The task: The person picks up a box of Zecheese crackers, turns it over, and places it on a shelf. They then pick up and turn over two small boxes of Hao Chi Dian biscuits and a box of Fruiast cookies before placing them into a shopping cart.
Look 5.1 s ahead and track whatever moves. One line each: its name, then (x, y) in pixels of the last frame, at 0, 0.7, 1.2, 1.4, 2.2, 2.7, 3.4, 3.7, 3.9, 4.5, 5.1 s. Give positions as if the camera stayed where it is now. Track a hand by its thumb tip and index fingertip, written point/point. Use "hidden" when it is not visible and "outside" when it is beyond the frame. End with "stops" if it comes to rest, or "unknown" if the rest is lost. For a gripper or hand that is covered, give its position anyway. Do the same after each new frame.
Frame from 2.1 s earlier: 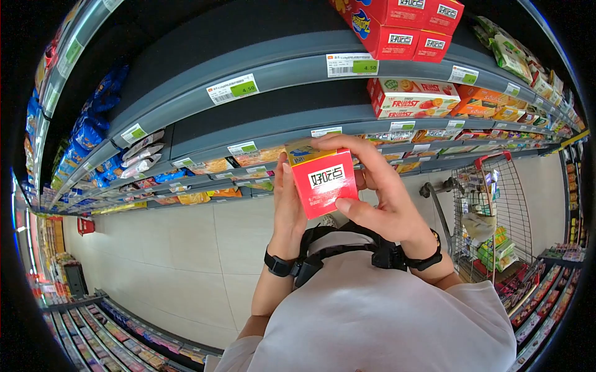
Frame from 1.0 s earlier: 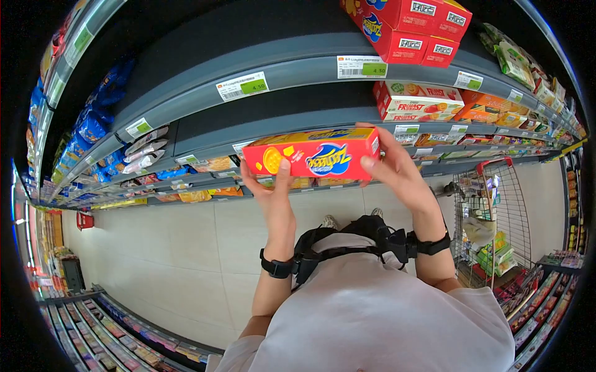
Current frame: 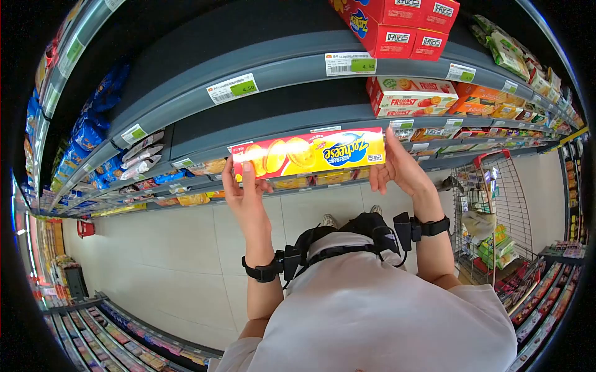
red and yellow Zecheese cracker box: (308, 153) (344, 164) (304, 166) (319, 163) (340, 185) (347, 246) (360, 250) (405, 285) (427, 289) (395, 256) (381, 249)
left hand: (247, 164)/(239, 155) (325, 195)/(297, 155) (273, 170)/(271, 162) (268, 170)/(278, 164) (298, 195)/(290, 181) (335, 253)/(308, 244) (373, 262)/(341, 239) (413, 312)/(409, 291) (418, 334)/(432, 318) (362, 294)/(359, 249) (351, 297)/(354, 241)
right hand: (392, 126)/(361, 154) (350, 185)/(356, 134) (361, 181)/(366, 139) (367, 169)/(370, 146) (382, 175)/(379, 176) (376, 230)/(371, 234) (384, 226)/(367, 236) (415, 239)/(393, 244) (448, 240)/(423, 240) (449, 235)/(429, 205) (390, 271)/(430, 192)

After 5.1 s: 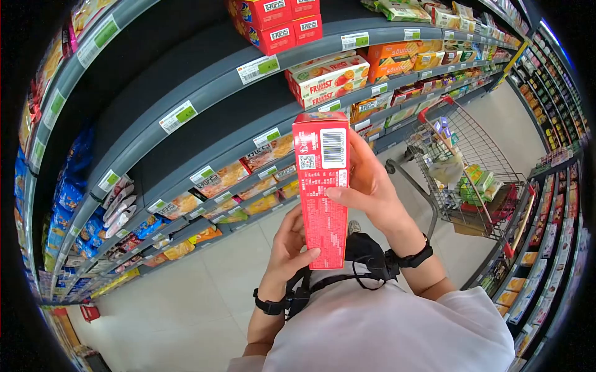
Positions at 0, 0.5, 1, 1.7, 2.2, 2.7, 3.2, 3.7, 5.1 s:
red and yellow Zecheese cracker box: (323, 191) (305, 198) (281, 194) (284, 199) (300, 189) (309, 199) (308, 196) (290, 201) (293, 199)
left hand: (321, 250)/(306, 202) (246, 237)/(261, 208) (225, 220)/(228, 204) (209, 212)/(235, 200) (268, 236)/(237, 187) (273, 245)/(240, 188) (255, 247)/(223, 189) (223, 244)/(216, 198) (225, 241)/(207, 196)
right hand: (329, 195)/(339, 125) (331, 180)/(355, 137) (330, 175)/(333, 162) (343, 150)/(339, 178) (358, 155)/(351, 185) (372, 153)/(353, 175) (399, 154)/(375, 157) (384, 201)/(368, 143) (380, 165)/(361, 144)

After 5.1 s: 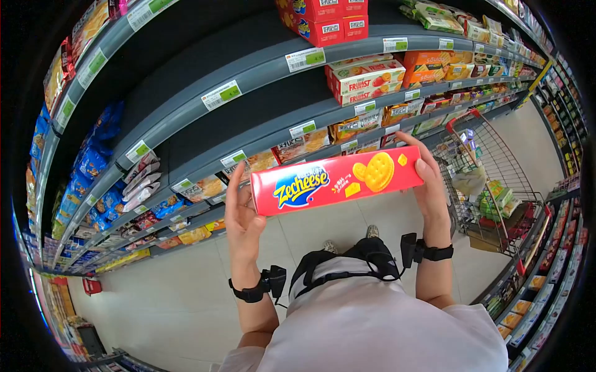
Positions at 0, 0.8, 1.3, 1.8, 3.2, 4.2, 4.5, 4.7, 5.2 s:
red and yellow Zecheese cracker box: (336, 180) (327, 172) (325, 159) (293, 113) (301, 108) (303, 103) stops
red and yellow Zecheese cracker box: (315, 7) (315, 7) (315, 7) (315, 7) (315, 7) (324, 5) (323, 11) (283, 78) (156, 199)
red and yellow Zecheese cracker box: (354, 7) (354, 7) (354, 7) (354, 7) (354, 7) outside outside (282, 31) (169, 173)
left hand: (266, 213)/(248, 170) (253, 190)/(260, 179) (283, 176)/(273, 163) (261, 129)/(253, 126) (276, 127)/(265, 116) (310, 45)/(300, 23) (310, 53)/(296, 27) (296, 98)/(284, 68) (141, 187)/(167, 133)
right hand: (419, 158)/(400, 138) (402, 158)/(384, 160) (374, 149)/(369, 141) (339, 109)/(333, 97) (376, 69)/(367, 75) (327, 7)/outside (358, 3)/outside (352, 42)/(354, 9) (263, 133)/(217, 106)

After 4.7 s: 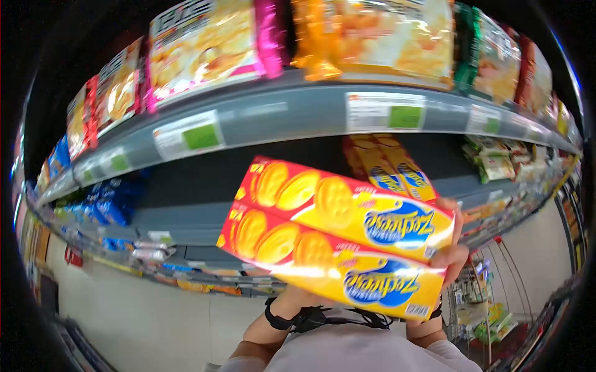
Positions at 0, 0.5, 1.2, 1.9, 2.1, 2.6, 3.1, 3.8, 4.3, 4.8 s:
red and yellow Zecheese cracker box: (331, 263) (180, 316) (275, 319) (358, 277) (353, 271) (333, 275) (336, 262) hidden hidden hidden
red and yellow Zecheese cracker box: (346, 206) (199, 307) (303, 333) (364, 301) (358, 299) (338, 300) (343, 287) (360, 290) (351, 277) hidden
left hand: (337, 295)/(334, 241) (168, 313)/(201, 284) (258, 293)/(287, 295) (329, 304)/(316, 276) (325, 289)/(307, 270) (305, 276)/(298, 268) (304, 280)/(292, 252) (292, 232)/(284, 221) (280, 236)/(276, 225) (288, 244)/(282, 230)
right hand: (410, 314)/(434, 260) (301, 357)/(263, 321) (307, 285)/(297, 272) (406, 282)/(408, 253) (397, 273)/(397, 254) (374, 293)/(374, 264) (378, 287)/(387, 246) (393, 297)/(406, 255) (382, 289)/(389, 250) (355, 241)/(358, 221)

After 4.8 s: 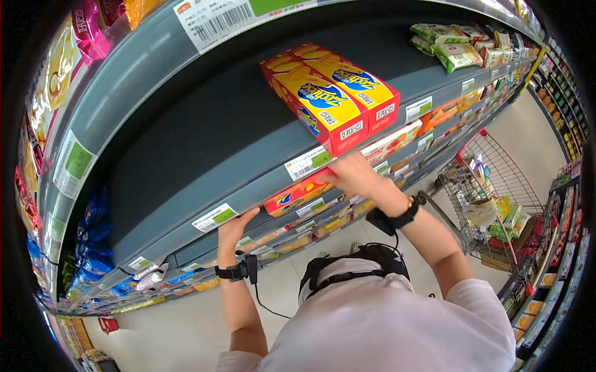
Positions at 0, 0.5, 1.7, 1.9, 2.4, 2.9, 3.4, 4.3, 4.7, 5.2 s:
red and yellow Zecheese cracker box: (315, 102) (315, 102) (287, 207) (284, 233) (333, 250) (319, 216) (298, 192) (308, 184) stops
red and yellow Zecheese cracker box: (354, 87) (354, 87) (354, 87) (354, 87) (354, 87) (354, 87) (354, 87) (342, 90) (312, 167) (366, 213)
left hand: (256, 209)/(246, 197) (270, 191)/(259, 182) (256, 268)/(273, 217) (249, 243)/(284, 242) (289, 260)/(312, 239) (264, 242)/(273, 214) (271, 215)/(250, 200) (277, 213)/(248, 205) (327, 226)/(314, 181) (319, 209)/(347, 213)
right hand: (323, 180)/(317, 156) (344, 197)/(342, 182) (384, 247)/(390, 175) (400, 275)/(405, 180) (385, 259)/(366, 190) (365, 220)/(353, 183) (341, 180)/(332, 164) (368, 127)/(394, 94) (395, 225)/(409, 165) (433, 164)/(406, 132)

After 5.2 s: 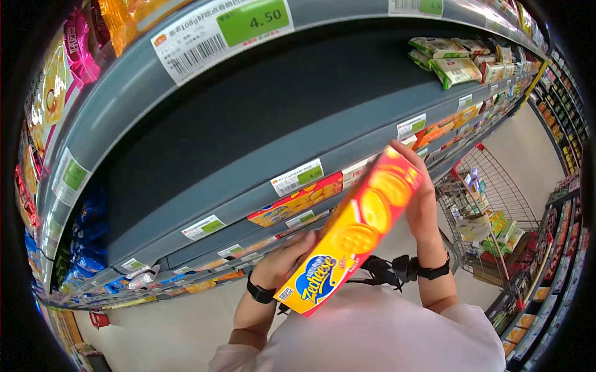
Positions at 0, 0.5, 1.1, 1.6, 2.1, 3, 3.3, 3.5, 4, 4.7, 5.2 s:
red and yellow Zecheese cracker box: (349, 232) (345, 220) (281, 186) (284, 185) hidden hidden hidden hidden hidden hidden hidden
metal shopping cart with red trim: (488, 216) (488, 216) (488, 216) (488, 216) (488, 216) (488, 216) (488, 216) (488, 216) (510, 226) (499, 241) (499, 256)
left hand: (302, 226)/(332, 229) (303, 265)/(285, 215) (250, 209)/(236, 195) (251, 208)/(240, 196) (246, 199)/(239, 191) (257, 215)/(233, 202) (342, 252)/(335, 231) (391, 254)/(393, 238) (477, 294)/(482, 280) (470, 294)/(472, 280) (464, 259)/(464, 243)
right hand: (418, 189)/(394, 152) (401, 226)/(399, 180) (333, 178)/(334, 149) (335, 184)/(337, 157) (327, 166)/(324, 148) (332, 178)/(342, 164) (383, 218)/(389, 206) (445, 248)/(451, 241) (487, 247)/(496, 239) (482, 264)/(483, 265) (473, 292)/(471, 293)

